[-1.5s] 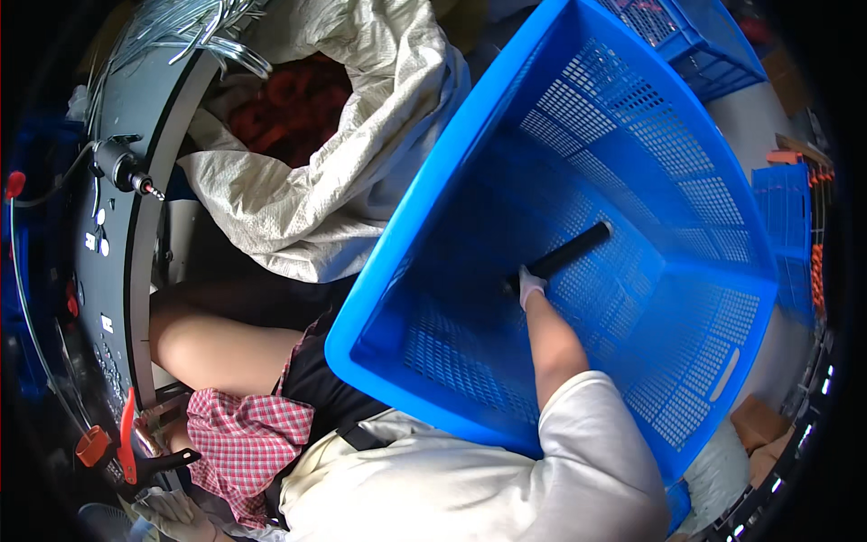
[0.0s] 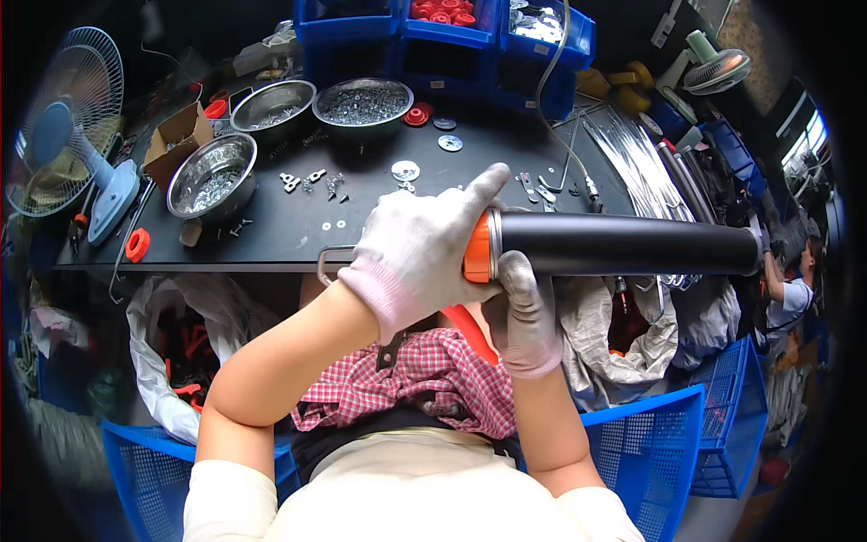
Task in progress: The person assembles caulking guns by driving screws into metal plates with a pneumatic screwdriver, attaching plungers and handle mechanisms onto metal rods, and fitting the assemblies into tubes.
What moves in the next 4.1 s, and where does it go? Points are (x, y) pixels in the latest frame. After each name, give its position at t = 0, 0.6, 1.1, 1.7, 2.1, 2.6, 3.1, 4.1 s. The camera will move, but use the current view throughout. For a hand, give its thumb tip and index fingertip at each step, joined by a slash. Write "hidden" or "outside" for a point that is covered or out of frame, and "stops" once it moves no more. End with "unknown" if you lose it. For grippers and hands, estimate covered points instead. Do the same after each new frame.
black tube: (623, 244) (391, 109) (472, 206) (512, 362) (508, 408) (523, 361) (477, 343) (176, 540)
orange and black handle assembly with plunger rod: (458, 309) (278, 350) (296, 374) (281, 380) (240, 377) (275, 374) (290, 363) outside
orange end cap: hidden hidden (615, 320) (658, 378) (662, 417) (661, 370) (641, 363) (117, 483)
left hand: (478, 287)/(500, 174) (261, 299)/(233, 226) (289, 331)/(284, 262) (302, 351)/(305, 293) (278, 375)/(303, 323) (308, 360)/(323, 301) (328, 354)/(348, 297) outside
right hand: (515, 257)/(502, 206) (610, 329)/(611, 334) (611, 323)/(610, 324) (625, 396)/(659, 343) (638, 437)/(656, 415) (654, 426)/(679, 306) (682, 330)/(625, 320) (418, 393)/(378, 351)

